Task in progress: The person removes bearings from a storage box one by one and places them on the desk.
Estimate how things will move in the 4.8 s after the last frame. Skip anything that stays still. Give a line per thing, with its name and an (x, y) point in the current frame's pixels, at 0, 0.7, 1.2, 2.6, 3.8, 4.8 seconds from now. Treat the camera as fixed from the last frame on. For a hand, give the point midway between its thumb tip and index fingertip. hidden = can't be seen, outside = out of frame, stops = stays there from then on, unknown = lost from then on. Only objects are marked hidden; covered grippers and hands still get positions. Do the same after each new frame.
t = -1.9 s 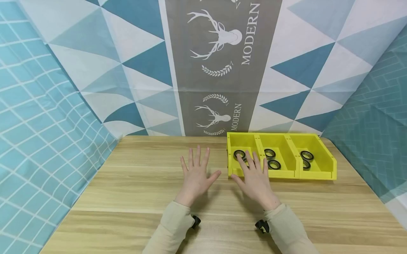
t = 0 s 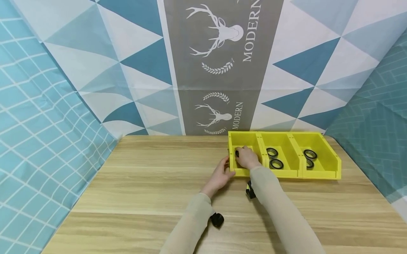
black and silver ball bearing: (240, 153) (240, 153) (240, 152) (243, 155) (245, 163) (244, 175)
right hand: (233, 154) (233, 154) (233, 153) (235, 155) (237, 165) (237, 178)

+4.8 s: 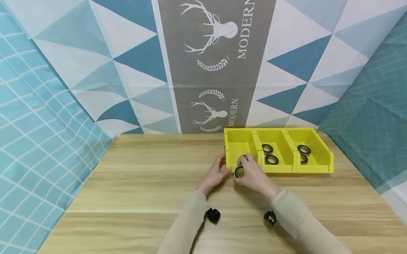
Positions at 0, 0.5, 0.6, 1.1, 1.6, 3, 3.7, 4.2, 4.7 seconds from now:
black and silver ball bearing: (240, 171) (235, 181) (235, 182) (232, 188) (233, 190) (235, 192) stops
right hand: (233, 174) (228, 185) (228, 187) (225, 191) (225, 194) (234, 161) (235, 155) (236, 156) (239, 161)

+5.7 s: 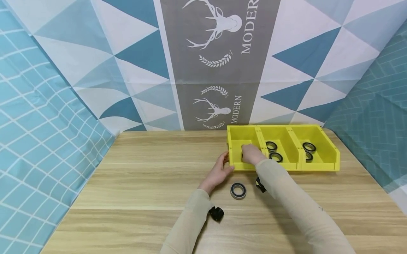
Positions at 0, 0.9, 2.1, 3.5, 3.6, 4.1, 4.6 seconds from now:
black and silver ball bearing: (244, 155) (245, 152) (253, 166) (254, 182) stops
right hand: (242, 155) (239, 155) (247, 170) (248, 186) stops

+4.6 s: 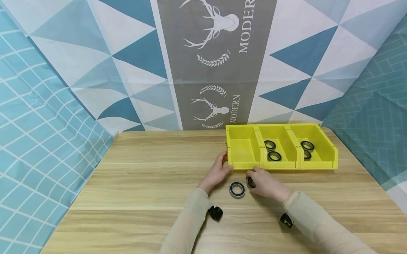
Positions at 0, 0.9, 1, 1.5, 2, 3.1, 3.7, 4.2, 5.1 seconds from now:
right hand: (246, 187) (270, 159) (272, 158) (270, 153) (268, 154) (268, 154) (267, 154) (267, 152) (270, 155)

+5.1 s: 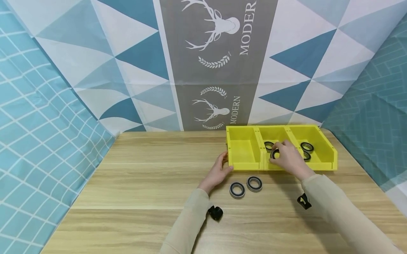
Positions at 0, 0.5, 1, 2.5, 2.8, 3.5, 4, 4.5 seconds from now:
black and silver ball bearing: (276, 155) (276, 162) (275, 170) (275, 186) (275, 188) (274, 189) stops
right hand: (270, 156) (269, 163) (268, 173) (268, 189) (268, 192) (266, 193) (271, 176) (274, 158)

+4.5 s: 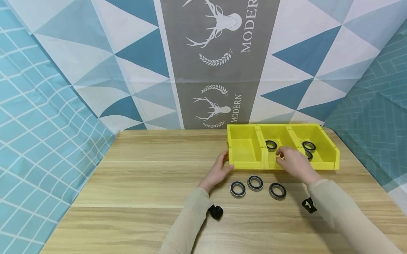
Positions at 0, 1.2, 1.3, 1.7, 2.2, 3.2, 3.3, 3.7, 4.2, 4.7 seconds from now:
black and silver ball bearing: (271, 145) (270, 146) (270, 146) (270, 147) (269, 146) (271, 149) (272, 149) (272, 148) (274, 149) (278, 152)
right hand: (275, 157) (265, 144) (264, 145) (263, 145) (263, 146) (266, 151) (266, 151) (266, 148) (267, 150) (271, 152)

